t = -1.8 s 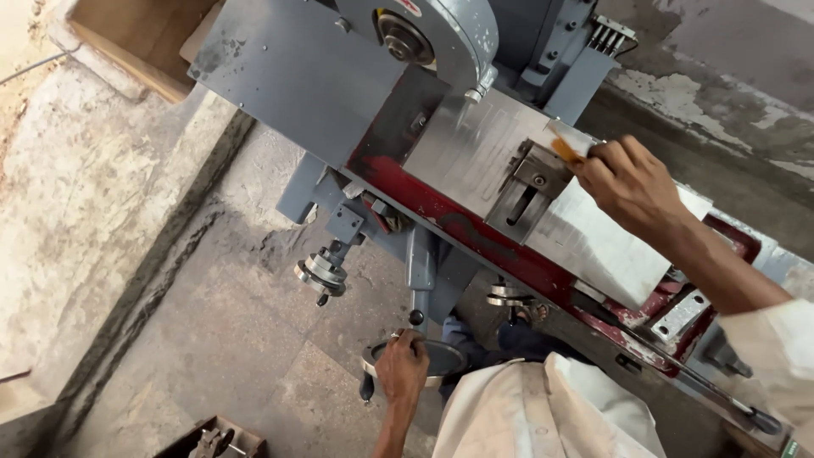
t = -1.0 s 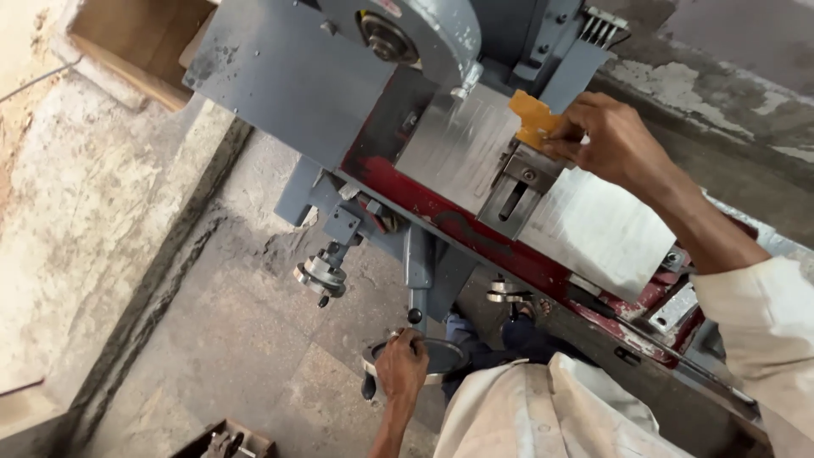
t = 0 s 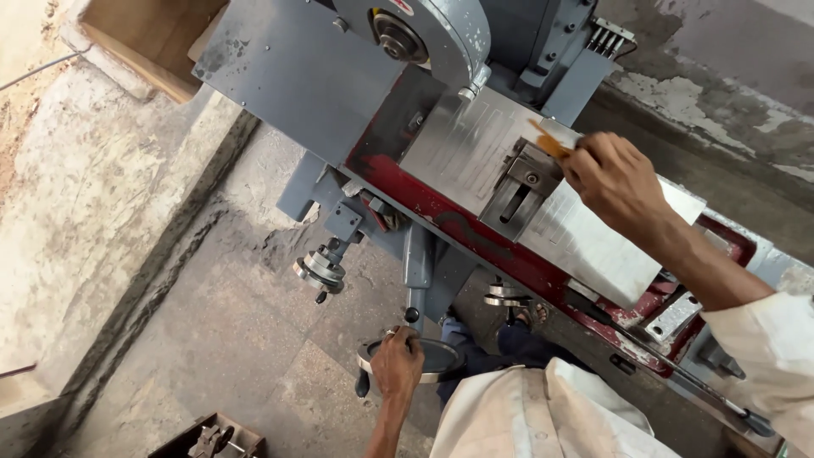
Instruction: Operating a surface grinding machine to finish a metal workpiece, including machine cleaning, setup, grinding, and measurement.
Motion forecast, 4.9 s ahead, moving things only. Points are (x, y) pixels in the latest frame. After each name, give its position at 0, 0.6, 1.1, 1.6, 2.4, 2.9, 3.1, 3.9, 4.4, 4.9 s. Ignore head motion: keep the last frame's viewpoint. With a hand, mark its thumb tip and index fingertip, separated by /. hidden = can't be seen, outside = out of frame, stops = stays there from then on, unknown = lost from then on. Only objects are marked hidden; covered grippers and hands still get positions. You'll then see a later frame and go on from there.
yellow plastic scraper: (551, 142) (545, 145) (557, 152) (731, 164) (600, 143) (568, 139) (551, 136) (545, 121) (553, 121) (567, 131)
left hand: (412, 339)/(415, 335) (412, 340)/(415, 336) (412, 315)/(420, 309) (536, 167)/(543, 144) (545, 148)/(540, 117) (465, 222)/(462, 214) (453, 245)/(450, 240) (552, 230)/(505, 186) (546, 227)/(505, 183) (546, 225)/(504, 182)
right hand: (565, 171)/(579, 166) (571, 167)/(572, 161) (569, 165)/(570, 159) (692, 209)/(706, 201) (588, 177)/(592, 164) (580, 172)/(572, 157) (566, 160)/(552, 142) (554, 159)/(547, 140) (558, 155)/(556, 140) (566, 161)/(559, 146)

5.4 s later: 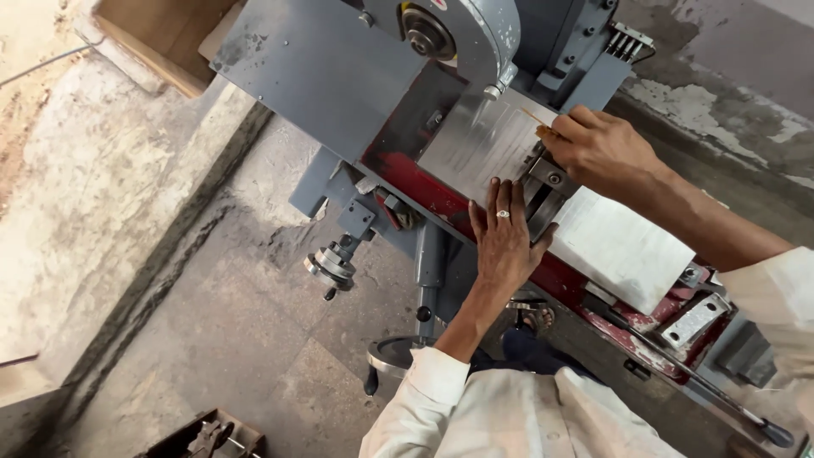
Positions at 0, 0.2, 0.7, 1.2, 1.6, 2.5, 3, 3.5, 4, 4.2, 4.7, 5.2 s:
yellow plastic scraper: (542, 129) (574, 140) (547, 125) (729, 168) (657, 167) (573, 167) (540, 137) (559, 135) (642, 192) (729, 212) (542, 298) (533, 292)
left hand: (556, 229)/(517, 182) (553, 227)/(514, 181) (553, 229)/(513, 182) (591, 178)/(586, 147) (598, 171)/(597, 129) (512, 182)/(501, 159) (510, 187)/(504, 160) (514, 188)/(505, 158) (514, 180)/(511, 155) (540, 181)/(531, 146) (536, 221)/(537, 208) (481, 241)/(490, 240)
right hand: (569, 153)/(549, 133) (589, 161)/(567, 141) (580, 154)/(554, 136) (698, 195)/(707, 188) (635, 193)/(644, 175) (603, 179)/(567, 160) (575, 164)/(550, 146) (574, 166)/(554, 150) (662, 224)/(642, 198) (697, 251)/(699, 230) (555, 305)/(559, 282) (543, 292)/(551, 288)

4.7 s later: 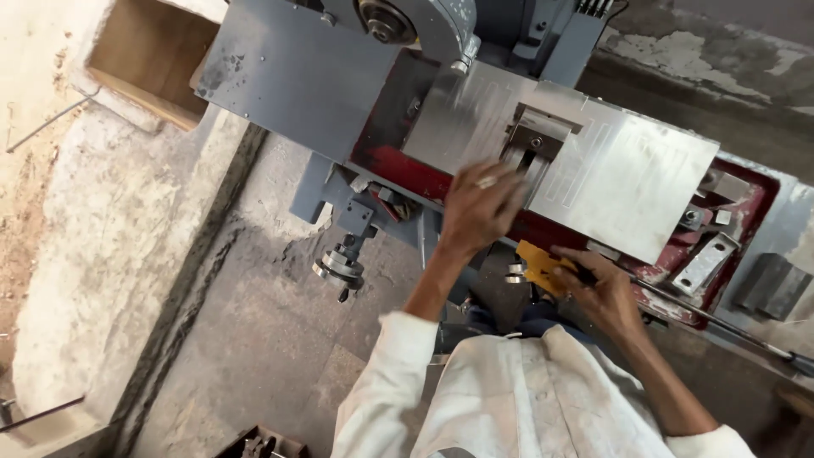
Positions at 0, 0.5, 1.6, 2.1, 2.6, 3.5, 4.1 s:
yellow plastic scraper: (543, 266) (533, 260) (538, 226) stops
green digital caliper: outside outside outside outside (765, 192) (535, 57) outside
left hand: (526, 190)/(526, 176) (479, 220)/(488, 218) (410, 206)/(401, 196) (431, 192)/(415, 179) (583, 110)/(547, 77) (560, 156)/(553, 135) (517, 83)/(509, 85)
right hand: (559, 272)/(560, 248) (546, 260)/(554, 255) (598, 275)/(600, 258) unknown

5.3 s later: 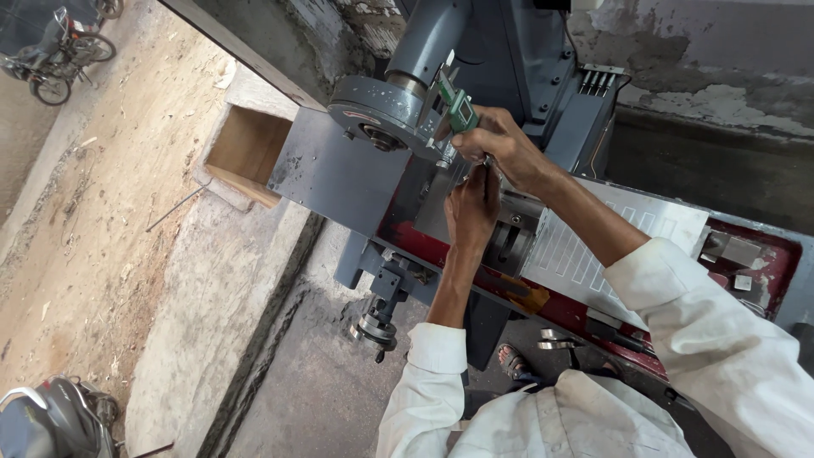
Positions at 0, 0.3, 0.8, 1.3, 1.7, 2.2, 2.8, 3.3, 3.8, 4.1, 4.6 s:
green digital caliper: (459, 112) (465, 110) (465, 107) (466, 110) (681, 153) outside outside outside hidden hidden hidden
steel hex key: hidden hidden hidden hidden hidden hidden hidden (652, 347) (541, 232) (514, 229) (516, 211)
left hand: (492, 170)/(490, 177) (494, 169)/(490, 179) (492, 170)/(490, 171) (492, 170)/(490, 173) (504, 199)/(503, 186) (512, 230)/(514, 229) (507, 227)/(509, 230) (536, 258)/(536, 244) (551, 272)/(548, 273) (510, 242)/(501, 228) (509, 231)/(504, 223)
right hand: (460, 143)/(457, 146) (463, 141)/(446, 142) (460, 144)/(446, 142) (461, 144)/(444, 140) (674, 193)/(718, 163) outside (751, 307)/(752, 293) (655, 360)/(661, 350) (539, 252)/(534, 239) (536, 240)/(525, 226) (519, 218)/(519, 197)

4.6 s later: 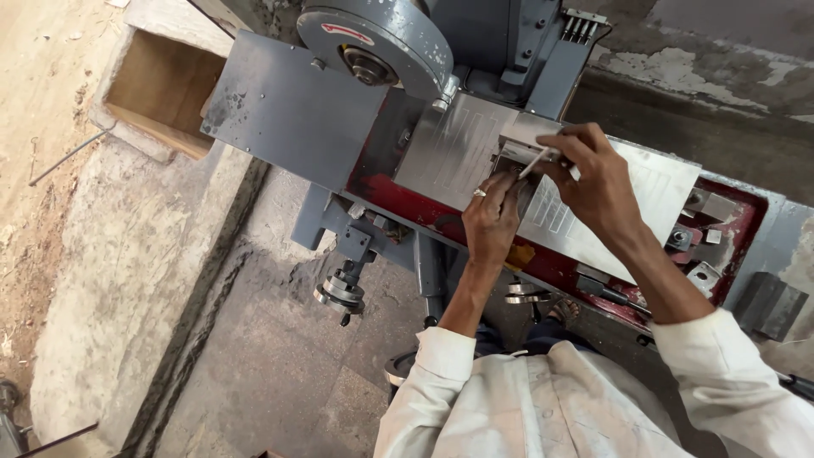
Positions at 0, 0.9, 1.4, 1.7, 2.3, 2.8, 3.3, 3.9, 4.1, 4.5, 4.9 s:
small metal pin workpiece: hidden (544, 112) (463, 214) (477, 217) (490, 240) (433, 248) (459, 219) (431, 227) (463, 247) (459, 240) (560, 175)
dark olive rag: hidden (387, 233) (474, 227) (502, 256) (524, 218) (522, 118) (505, 149) (577, 192) (466, 226) (449, 235) (409, 264)
left hand: (517, 186)/(513, 177) (398, 232)/(385, 231) (474, 255)/(474, 244) (479, 264)/(489, 218) (462, 218)/(502, 198) (460, 235)/(483, 233) (470, 219)/(484, 236) (445, 231)/(462, 239) (466, 252)/(483, 255) (465, 246)/(482, 237) (405, 268)/(391, 249)
right hand: (536, 171)/(538, 147) (558, 118)/(545, 118) (487, 227)/(479, 214) (497, 234)/(489, 223) (512, 247)/(531, 188) (554, 116)/(543, 91) (536, 156)/(523, 151) (588, 192)/(564, 184) (507, 255)/(500, 212) (470, 274)/(468, 254) (569, 193)/(564, 182)

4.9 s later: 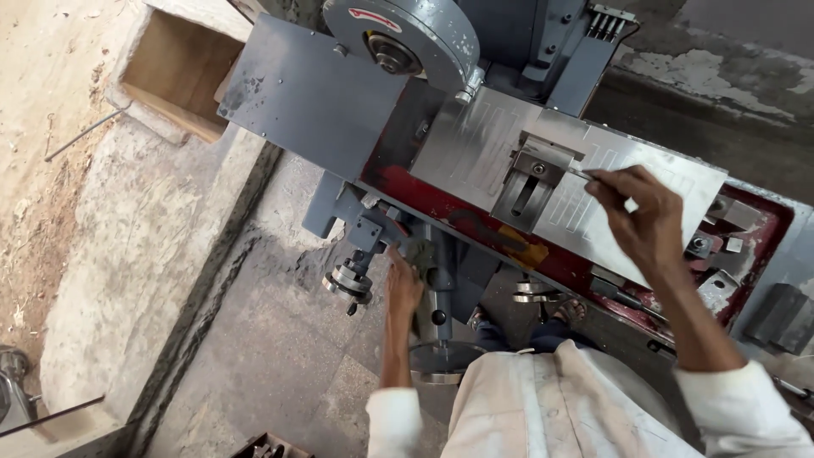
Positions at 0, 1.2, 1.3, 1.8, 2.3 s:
dark olive rag: (418, 258) (420, 238) stops
left hand: (414, 262)/(401, 243) (553, 185)/(557, 165) (563, 181)/(568, 161) (561, 181)/(569, 166) (547, 172)/(554, 158)
right hand: (587, 192)/(582, 181) (576, 152)/(581, 141) (595, 123)/(600, 123) (681, 185)/(661, 166) (689, 128)/(656, 105)

